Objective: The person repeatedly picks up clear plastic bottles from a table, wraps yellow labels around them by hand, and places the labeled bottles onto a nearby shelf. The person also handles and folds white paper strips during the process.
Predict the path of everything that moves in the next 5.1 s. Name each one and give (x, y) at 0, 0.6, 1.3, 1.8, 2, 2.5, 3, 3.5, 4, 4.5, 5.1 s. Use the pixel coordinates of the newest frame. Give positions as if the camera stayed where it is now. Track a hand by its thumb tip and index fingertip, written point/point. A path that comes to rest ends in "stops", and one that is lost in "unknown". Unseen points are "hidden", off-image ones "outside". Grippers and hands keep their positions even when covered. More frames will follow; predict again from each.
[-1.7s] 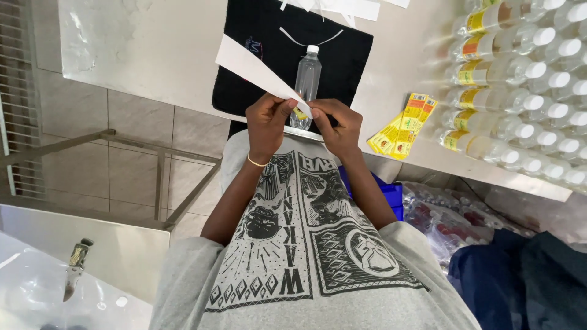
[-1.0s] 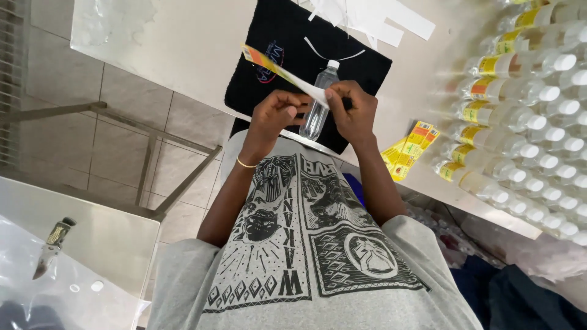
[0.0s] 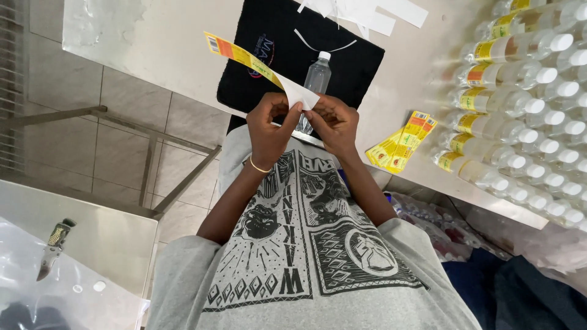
yellow label with white back: (268, 73) (264, 73) (264, 72) (264, 74) (266, 73) (280, 98) (283, 72) (353, 94) (361, 89) (351, 83) (339, 75)
white backing paper strip: hidden hidden hidden hidden (309, 105) (335, 21) hidden hidden hidden hidden hidden
left hand: (302, 101)/(292, 103) (303, 100)/(293, 109) (302, 104)/(291, 110) (304, 106)/(294, 114) (301, 109)/(291, 113) (264, 141)/(259, 110) (278, 102)/(283, 84) (338, 137)/(354, 119) (342, 154)/(353, 120) (329, 120)/(330, 108) (314, 92)/(323, 87)
right hand: (308, 113)/(312, 93) (308, 114)/(313, 91) (307, 118)/(313, 96) (311, 110)/(311, 92) (313, 108)/(311, 92) outside (342, 50)/(335, 46) (338, 133)/(333, 126) (369, 131)/(361, 132) (334, 115)/(331, 108) (342, 115)/(346, 113)

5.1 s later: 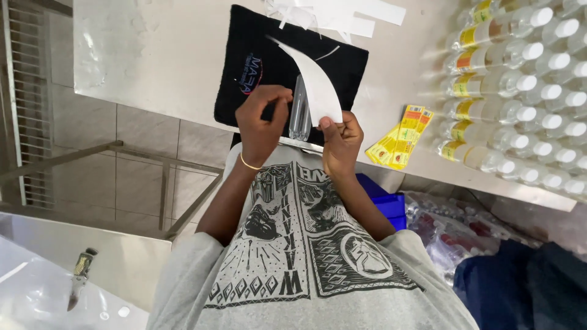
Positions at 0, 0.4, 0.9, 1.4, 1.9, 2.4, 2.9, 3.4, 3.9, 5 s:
yellow label with white back: (316, 81) (367, 102) (374, 118) (318, 83) (307, 108) (301, 123) (300, 123) (300, 124) (299, 122) (295, 122)
left hand: (289, 100)/(296, 94) (344, 115)/(345, 111) outside (313, 84)/(313, 77) (292, 112)/(292, 110) (293, 126)/(287, 127) (291, 124)/(284, 126) stops
right hand: (325, 118)/(329, 116) (348, 126)/(351, 124) (371, 136)/(375, 135) (375, 129)/(358, 106) (331, 120)/(333, 114) (323, 125)/(322, 123) (321, 127)/(320, 127) (322, 126)/(321, 128) (322, 125)/(322, 129) (351, 68)/(350, 69)

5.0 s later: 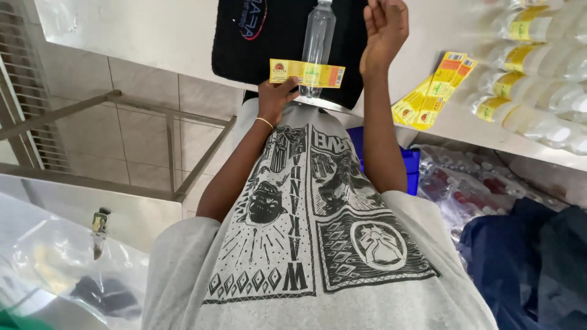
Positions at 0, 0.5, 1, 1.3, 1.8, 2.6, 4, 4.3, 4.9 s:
clear plastic bottle with white cap: (316, 50) (323, 49) (347, 61) (363, 99) (318, 150) (408, 265) (454, 181) (444, 169) (449, 127)
yellow label with white back: (307, 74) (308, 74) (300, 42) (312, 109) (276, 96) (321, 219) (344, 167) (342, 160) (357, 130)
left hand: (297, 78)/(295, 78) (275, 68)/(274, 68) (337, 95)/(313, 60) (326, 97)/(332, 55) (253, 106)/(279, 55) (99, 315)/(79, 329) (360, 198)/(349, 160) (364, 196)/(350, 154) (373, 162)/(348, 113)
right hand: (384, 2)/(381, 3) (315, 36)/(335, 28) (338, 58)/(371, 36) (346, 103)/(378, 59) (307, 161)/(370, 128) (435, 225)/(430, 192) (444, 125)/(467, 50) (401, 146)/(452, 49) (394, 162)/(386, 56)

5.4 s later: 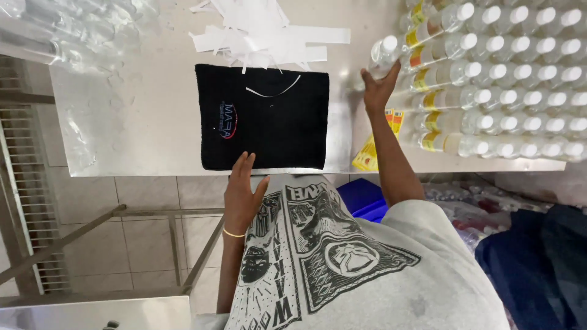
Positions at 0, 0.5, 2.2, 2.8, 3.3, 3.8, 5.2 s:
clear plastic bottle with white cap: (381, 60) outside hidden hidden hidden hidden hidden
clear plastic bottle with white cap: hidden hidden hidden (278, 111) (232, 111) (266, 116) (272, 115)
yellow label with white back: hidden hidden (375, 133) (375, 129) (381, 128) (383, 129) (268, 108)
left hand: (268, 178)/(252, 154) (260, 162)/(250, 142) unknown
right hand: (363, 66)/(399, 55) outside/(420, 1) (357, 154)/(361, 156) (371, 141)/(383, 138) (379, 138)/(390, 137) (382, 137)/(388, 140) (296, 138)/(311, 118)

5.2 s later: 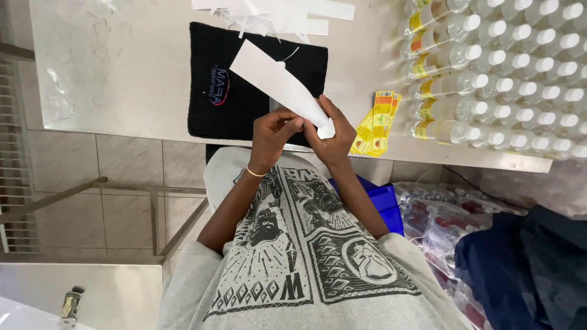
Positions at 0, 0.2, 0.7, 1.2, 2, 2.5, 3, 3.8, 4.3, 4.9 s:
yellow label with white back: (280, 84) (276, 91) (269, 94) (272, 110) (219, 99) (230, 96) (290, 92) (328, 124) (333, 110) (285, 112)
white backing paper strip: (326, 130) (325, 131) (327, 133) (328, 129) (336, 6) (270, 32) hidden hidden hidden hidden
left hand: (300, 120)/(300, 118) (304, 121)/(303, 117) (300, 117)/(300, 114) (286, 126)/(288, 124) (209, 116)/(215, 115) (232, 113)/(224, 110) (276, 108)/(276, 96) (203, 11)/(202, 7) (297, 118)/(300, 104) (274, 106)/(275, 105)
right hand: (304, 119)/(322, 99) (307, 120)/(316, 104) (306, 126)/(309, 114) (321, 108)/(319, 110) (328, 39)/(324, 46) (277, 23)/(285, 19) (289, 110)/(288, 114) (326, 134)/(324, 139) (307, 128)/(306, 130) (316, 117)/(333, 94)

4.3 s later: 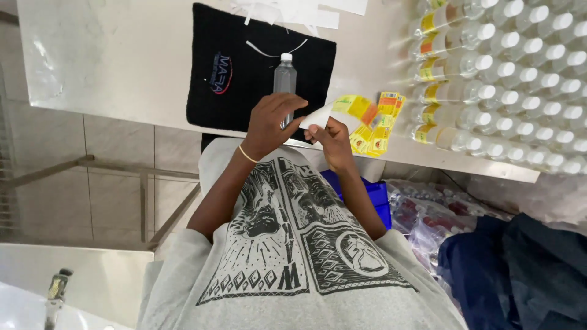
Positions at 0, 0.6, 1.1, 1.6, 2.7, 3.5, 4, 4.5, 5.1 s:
clear plastic bottle with white cap: (284, 86) (284, 86) (284, 86) (284, 86) (284, 86) (284, 86) (284, 86) (283, 92) (294, 93)
yellow label with white back: (339, 110) (291, 109) (284, 113) (284, 116) (283, 116) (281, 115) (276, 114) (276, 113) (270, 104)
left hand: (302, 115)/(306, 102) (280, 103)/(281, 102) (272, 115)/(268, 117) (271, 119)/(264, 118) (271, 118)/(264, 118) (271, 120)/(265, 119) (270, 121)/(266, 118) (264, 120)/(261, 118) (280, 117)/(249, 91)
right hand: (311, 126)/(309, 128) (323, 117)/(340, 94) (305, 116)/(306, 115) (304, 116)/(305, 117) (304, 117)/(305, 120) (289, 110)/(285, 114) (279, 121)/(279, 133) (273, 88)/(295, 79) (298, 89)/(312, 69)

